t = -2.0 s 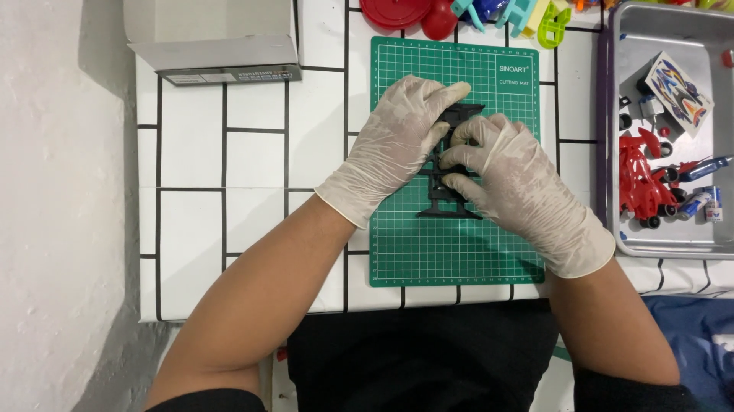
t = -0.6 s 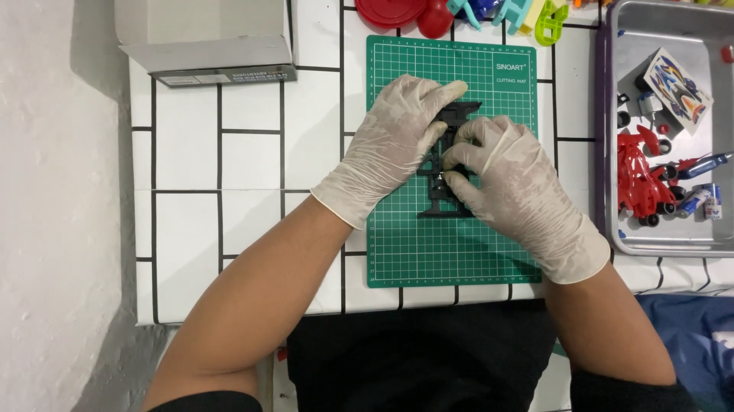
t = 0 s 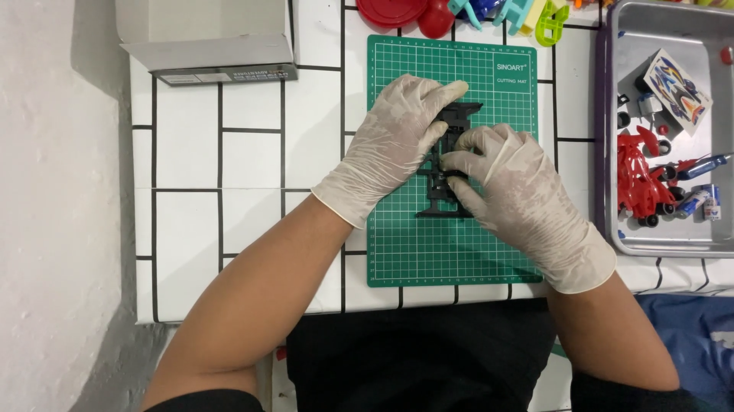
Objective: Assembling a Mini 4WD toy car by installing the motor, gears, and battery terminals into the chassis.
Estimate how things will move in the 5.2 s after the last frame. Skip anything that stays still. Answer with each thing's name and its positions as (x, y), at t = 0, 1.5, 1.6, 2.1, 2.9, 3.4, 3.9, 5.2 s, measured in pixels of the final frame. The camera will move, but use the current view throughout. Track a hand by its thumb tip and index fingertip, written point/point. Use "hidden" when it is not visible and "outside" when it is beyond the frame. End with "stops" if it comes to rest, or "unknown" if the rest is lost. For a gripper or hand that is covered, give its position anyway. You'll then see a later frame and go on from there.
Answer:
left hand: (440, 122)/(461, 85) (440, 123)/(463, 86) (442, 124)/(464, 86) (449, 119)/(466, 76) (457, 113)/(418, 26) (461, 117)/(431, 34) (459, 114)/(433, 66) (419, 114)/(434, 71)
right hand: (451, 178)/(446, 161) (458, 187)/(445, 170) (479, 175)/(466, 162) (500, 173)/(496, 143) (480, 178)/(523, 121) (470, 183)/(526, 120) (465, 185)/(515, 125) (475, 181)/(517, 125)

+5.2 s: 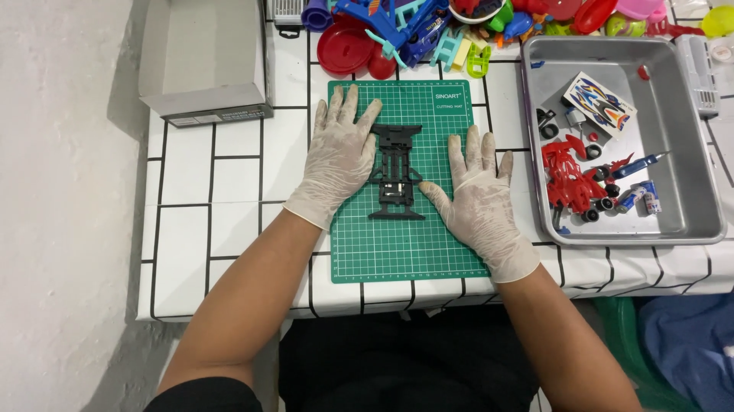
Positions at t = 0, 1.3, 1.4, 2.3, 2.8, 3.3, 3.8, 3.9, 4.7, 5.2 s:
red toy car body shell: (570, 177) (570, 177) (570, 177) (570, 177) (570, 177) (570, 177) (570, 177) (570, 177) (581, 178) (692, 137)
right hand: (420, 186)/(454, 139) (428, 182)/(455, 137) (428, 182)/(454, 138) (429, 182)/(454, 137) (428, 183)/(454, 137) (437, 179)/(459, 135) (516, 176)/(531, 146) (608, 173)/(601, 151) (565, 220)/(575, 162) (643, 172)/(671, 125)

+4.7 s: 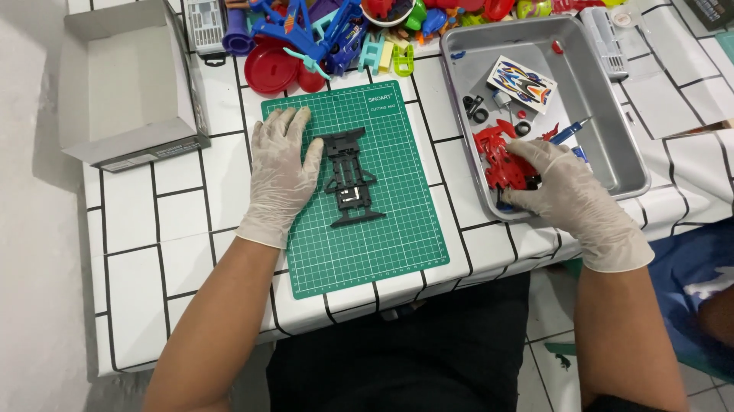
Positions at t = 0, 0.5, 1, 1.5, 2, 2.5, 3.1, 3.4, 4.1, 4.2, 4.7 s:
red toy car body shell: (505, 158) (574, 106) (541, 126) (526, 121) (526, 121) (526, 121) (526, 121) (526, 121) (540, 126) (538, 123) (560, 113)
small silver motor with blue cap: (502, 98) (502, 98) (502, 98) (514, 94) (527, 89) (478, 134) (381, 188) (373, 184) (324, 129) stops
left hand: (318, 141)/(306, 109) (319, 140)/(307, 111) (319, 140)/(306, 113) (317, 140)/(305, 111) (319, 140)/(306, 111) (336, 147)/(326, 115) (383, 206)/(379, 173) (377, 194)/(374, 174) (324, 132)/(321, 120) stops
right hand: (507, 198)/(507, 142) (563, 142)/(579, 95) (532, 145)/(578, 114) (496, 104)/(497, 86) (529, 94)/(527, 56) (476, 152)/(475, 101) (378, 204)/(381, 162) (420, 185)/(422, 149) (541, 149)/(538, 121) (541, 146)/(537, 121) (604, 96)/(611, 81)

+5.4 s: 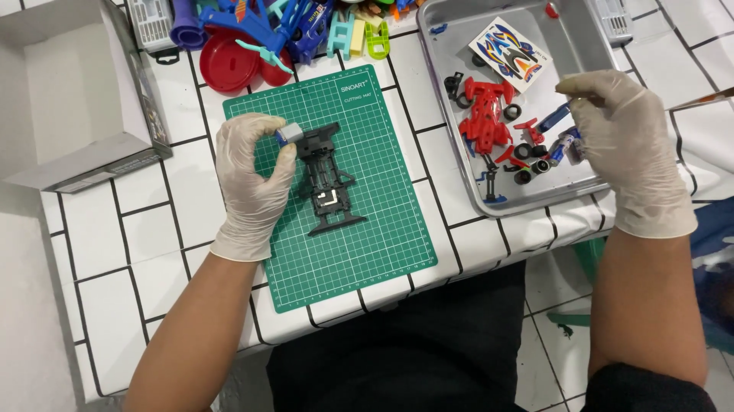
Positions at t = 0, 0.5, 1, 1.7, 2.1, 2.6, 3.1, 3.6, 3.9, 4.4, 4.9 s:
small silver motor with blue cap: (289, 134) (286, 137) (286, 135) (290, 131) (289, 134) (297, 141) (313, 158) (323, 168) (328, 174) (377, 182) (376, 191)
colorful sticker sheet with white back: (508, 54) (504, 51) (544, 30) (526, 71) stops
tiny white pinion gear: hidden hidden hidden hidden (509, 112) (475, 128) (357, 193) (361, 204) stops
left hand: (289, 139)/(280, 126) (287, 141)/(278, 128) (285, 140)/(278, 129) (289, 136)/(282, 122) (289, 137)/(281, 125) (295, 147)/(289, 133) (320, 165)/(309, 149) (330, 175)/(320, 158) (329, 180)/(321, 153) (355, 235)/(353, 155) (349, 231)/(355, 170)
right hand: (576, 102)/(556, 90) (501, 79)/(525, 29) (583, 28)/(569, 32) (526, 110)/(515, 105) (518, 111)/(521, 114) (483, 129)/(479, 122) (364, 196)/(356, 190) (340, 177)/(325, 149) (325, 192)/(319, 149) (368, 204)/(374, 173) (359, 206)/(365, 179)

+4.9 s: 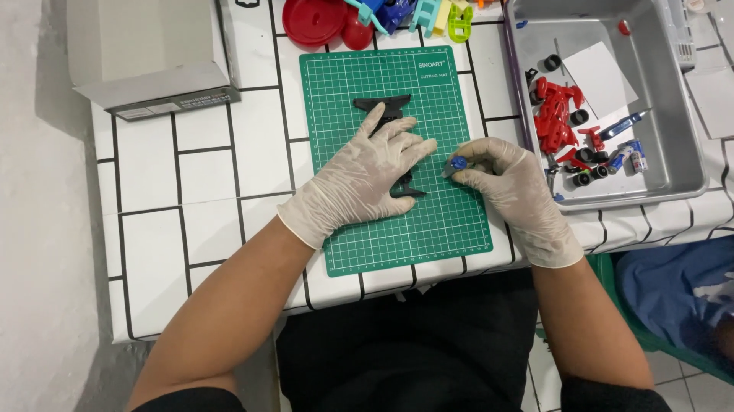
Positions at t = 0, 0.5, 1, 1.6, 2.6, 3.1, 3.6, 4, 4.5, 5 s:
small silver motor with blue cap: (456, 165) (454, 166) (454, 167) (449, 168) (450, 169) (450, 171) (448, 135) (354, 99) (364, 119) (365, 126)
tiny white pinion gear: (444, 175) hidden hidden hidden hidden hidden hidden (364, 108) (375, 131) (379, 127)
left hand: (414, 204)/(433, 142) (433, 172)/(431, 152) (451, 173)/(439, 158) (450, 178)/(438, 162) (453, 176)/(437, 166) (451, 174)/(437, 167) (468, 151)/(457, 143) (353, 96)/(373, 96) (371, 128)/(373, 125) (385, 141)/(377, 111)
right hand: (436, 178)/(446, 152) (437, 182)/(446, 157) (440, 183)/(448, 155) (443, 167)/(449, 157) (450, 165)/(454, 162) (446, 167)/(451, 167) (493, 112)/(477, 116) (390, 113)/(388, 90) (365, 137)/(378, 126) (385, 132)/(383, 102)

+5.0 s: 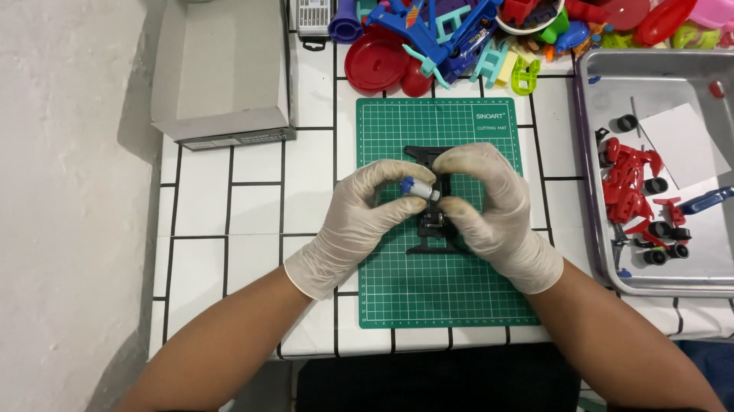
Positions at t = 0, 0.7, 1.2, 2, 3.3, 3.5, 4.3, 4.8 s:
small silver motor with blue cap: (417, 188) (427, 204) (444, 209) (437, 217) stops
tiny white pinion gear: (435, 196) (450, 203) (459, 207) hidden hidden hidden hidden hidden
left hand: (438, 207)/(432, 174) (439, 209)/(437, 182) (407, 195)/(424, 150) (415, 213)/(434, 173) (419, 215)/(431, 173) (418, 215)/(431, 175) (416, 216)/(430, 179) (415, 218)/(426, 180)
right hand: (440, 200)/(440, 166) (433, 215)/(429, 191) (448, 220)/(441, 197) (438, 224)/(430, 207) (436, 225)/(432, 206) (436, 225)/(435, 209) (434, 225)/(430, 211) (445, 229)/(435, 206)

